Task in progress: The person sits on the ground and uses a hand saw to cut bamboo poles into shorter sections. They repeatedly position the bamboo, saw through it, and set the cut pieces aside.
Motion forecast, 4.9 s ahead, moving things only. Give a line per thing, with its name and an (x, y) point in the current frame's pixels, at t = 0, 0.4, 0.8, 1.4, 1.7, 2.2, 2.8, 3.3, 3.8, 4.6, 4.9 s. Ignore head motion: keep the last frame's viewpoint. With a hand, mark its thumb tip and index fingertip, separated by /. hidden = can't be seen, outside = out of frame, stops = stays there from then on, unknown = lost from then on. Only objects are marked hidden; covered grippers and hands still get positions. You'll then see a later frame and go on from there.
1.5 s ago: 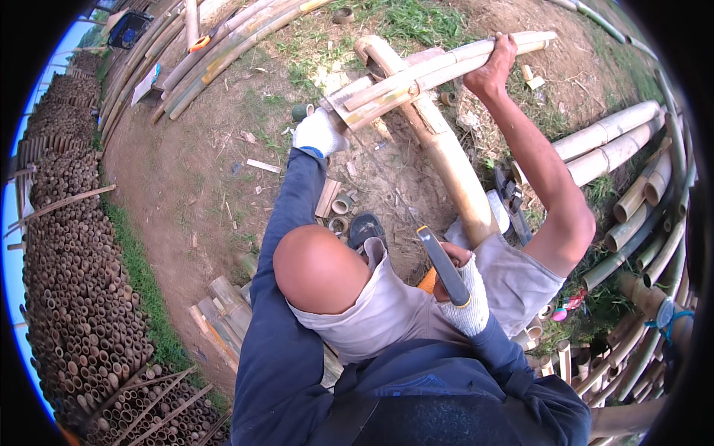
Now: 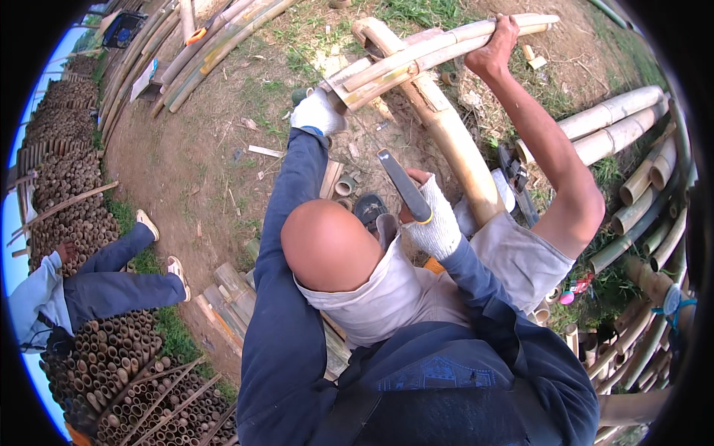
hand saw with black and orange handle: (369, 140) (349, 108) (334, 89) (344, 102) (343, 108) (343, 107) (401, 185) (411, 198) (392, 183) (338, 98) (388, 171)
left hand: (343, 121)/(322, 98) (347, 119)/(321, 97) (341, 96)/(332, 96) (340, 108)/(326, 95) (338, 94)/(330, 90) (331, 92)/(328, 92) (344, 114)/(323, 95) (343, 114)/(321, 95) (340, 115)/(321, 97) (339, 113)/(336, 96) (341, 116)/(339, 96)
right hand: (401, 218)/(405, 181) (381, 173)/(383, 141) (361, 140)/(363, 103) (370, 154)/(368, 115) (370, 159)/(366, 120) (370, 162)/(370, 123) (429, 245)/(433, 201) (440, 261)/(437, 224) (413, 248)/(420, 205) (362, 158)/(366, 119) (414, 234)/(414, 194)

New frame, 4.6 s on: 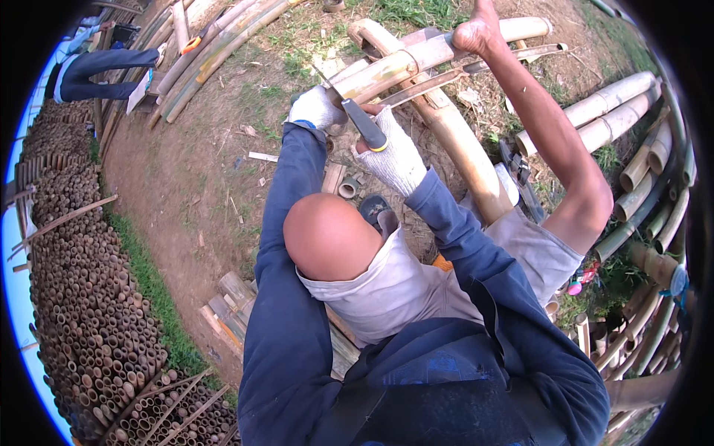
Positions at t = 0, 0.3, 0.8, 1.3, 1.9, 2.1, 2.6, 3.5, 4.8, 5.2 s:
hand saw with black and orange handle: (340, 97) (394, 169) (381, 153) (367, 134) (389, 167) (396, 172) (345, 108) (347, 109) (414, 185) (422, 201)
left hand: (340, 115)/(336, 98) (342, 118)/(338, 98) (345, 121)/(344, 100) (344, 121)/(344, 100) (344, 121)/(342, 100) (343, 120)/(338, 107) (339, 108)/(317, 93) (340, 107)/(319, 87) (348, 115)/(325, 97) (345, 119)/(323, 100)
right hand: (368, 156)/(369, 117) (423, 231)/(422, 191) (409, 218)/(408, 176) (393, 197)/(395, 159) (415, 228)/(416, 189) (422, 228)/(424, 186) (368, 173)/(371, 133) (373, 172)/(373, 130) (439, 240)/(438, 196) (448, 257)/(447, 218)

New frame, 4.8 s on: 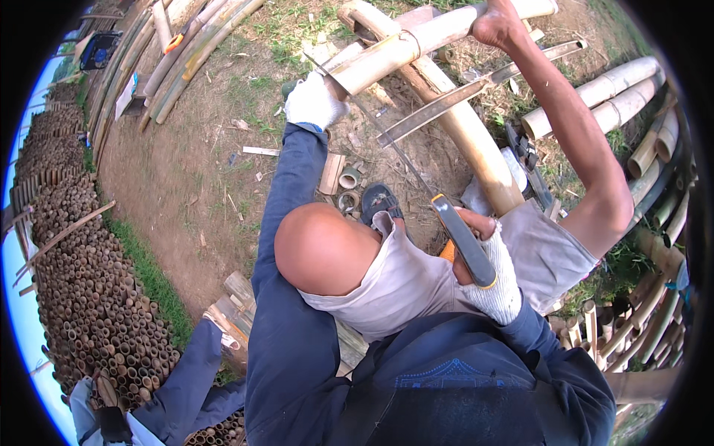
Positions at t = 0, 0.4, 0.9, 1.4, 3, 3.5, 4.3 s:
hand saw with black and orange handle: (419, 181) (433, 196) (421, 177) (398, 143) (374, 127) (367, 106) (368, 110)
left hand: (344, 103)/(318, 85) (341, 107)/(316, 88) (334, 101)/(325, 83) (333, 108)/(330, 81) (332, 110)/(327, 92) (331, 103)/(328, 86) (332, 91)/(311, 79)
right hand: (448, 238)/(446, 193) (457, 254)/(456, 215) (439, 234)/(439, 193) (418, 206)/(415, 163) (392, 180)/(390, 136) (392, 173)/(389, 133) (386, 175)/(392, 132)

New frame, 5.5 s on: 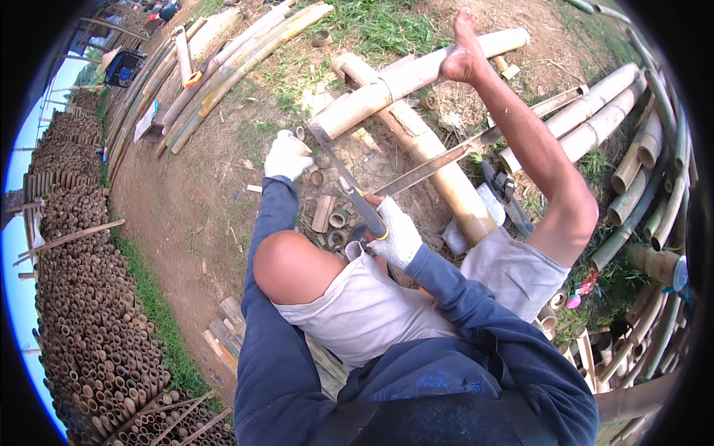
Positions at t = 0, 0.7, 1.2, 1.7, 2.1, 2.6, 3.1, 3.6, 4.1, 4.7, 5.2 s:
hand saw with black and orange handle: (344, 177) (353, 206) (340, 170) (378, 195) stops
thick pale bamboo pole: (417, 74) (417, 74) (417, 74) (417, 74) (417, 74) (417, 74) (439, 58) (434, 77) (453, 64) (424, 76) (284, 112)
short bamboo ring: (301, 149) (298, 169) (315, 180) (325, 195) (382, 196) (622, 318) hidden hidden hidden hidden hidden
left hand: (311, 158)/(290, 137) (310, 170)/(293, 162) (311, 188)/(301, 181) (296, 184)/(303, 182) (351, 142)/(370, 116) (370, 80)/(357, 64) (358, 108)/(352, 79) (364, 133)/(349, 105) (403, 116)/(388, 78) (360, 128)/(343, 101) (270, 158)/(247, 129)
right hand: (364, 232)/(366, 195) (390, 230)/(393, 200) (382, 174)/(392, 164) (355, 211)/(366, 178) (393, 192)/(394, 171) (634, 324)/(642, 314) (569, 420)/(569, 420) (562, 419)/(567, 413) (563, 419)/(567, 414) (572, 408)/(575, 404) (636, 322)/(640, 314)

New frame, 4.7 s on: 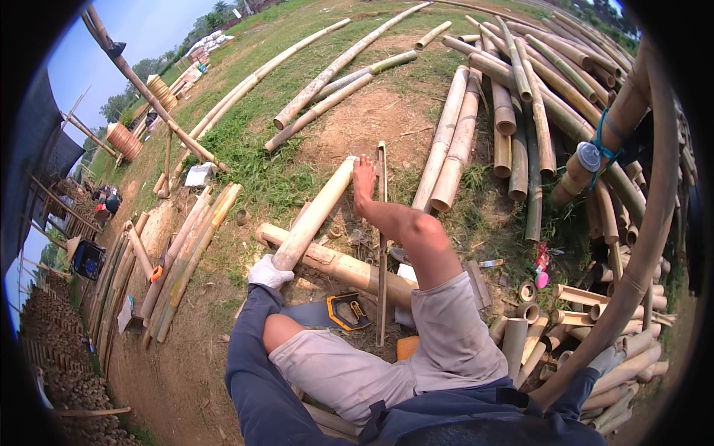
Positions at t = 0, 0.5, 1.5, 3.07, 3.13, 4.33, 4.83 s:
thick pale bamboo pole: (315, 216) (235, 280) outside outside stops
thin split bamboo strip: (383, 245) (383, 245) (383, 245) (377, 205) (372, 200) (271, 272) (254, 223)
left hand: (292, 276)/(273, 262) (238, 319)/(214, 303) outside (318, 405)/(303, 401) (316, 404)/(302, 400) (313, 319)/(306, 315) (265, 254)/(264, 254)
right hand: (619, 335)/(621, 330) (598, 230)/(598, 222) (389, 138)/(381, 127) (413, 272)/(410, 261) (406, 269)/(403, 259) (355, 283)/(352, 258) (351, 288)/(348, 265)

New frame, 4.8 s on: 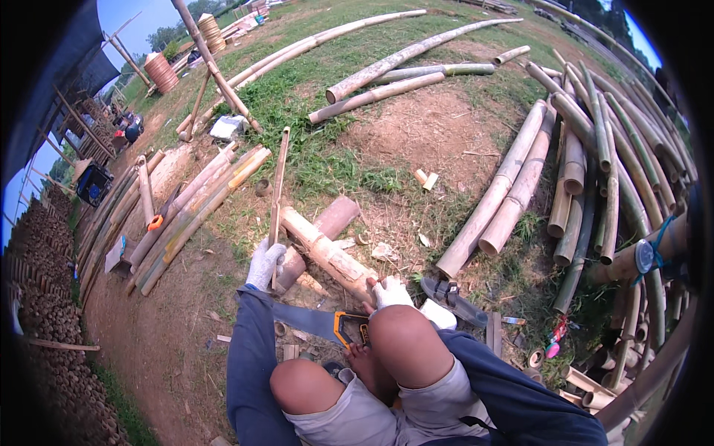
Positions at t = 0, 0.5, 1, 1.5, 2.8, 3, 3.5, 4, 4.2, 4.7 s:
thin split bamboo strip: (277, 206) (276, 190) (271, 180) (271, 183) (208, 375) (219, 403) (221, 380) stops
long slender bamboo pole: hidden hidden hidden hidden (207, 270) (207, 270) (207, 270) (221, 262) (214, 261) (203, 236)
left hand: (282, 246)/(280, 246) (275, 221)/(273, 228) (264, 205)/(267, 219) (263, 207)/(266, 215) (274, 440)/(262, 435) (276, 429)/(267, 427) (261, 328)/(246, 321) (266, 237)/(268, 247) (254, 233)/(259, 237) (220, 207)/(222, 208)
right hand: (366, 307)/(370, 281) (362, 297)/(360, 277) (366, 295)/(361, 275) (364, 295)/(361, 279) (380, 295)/(383, 269) (378, 295)/(380, 269) (383, 301)/(385, 273) (391, 306)/(394, 277) stops

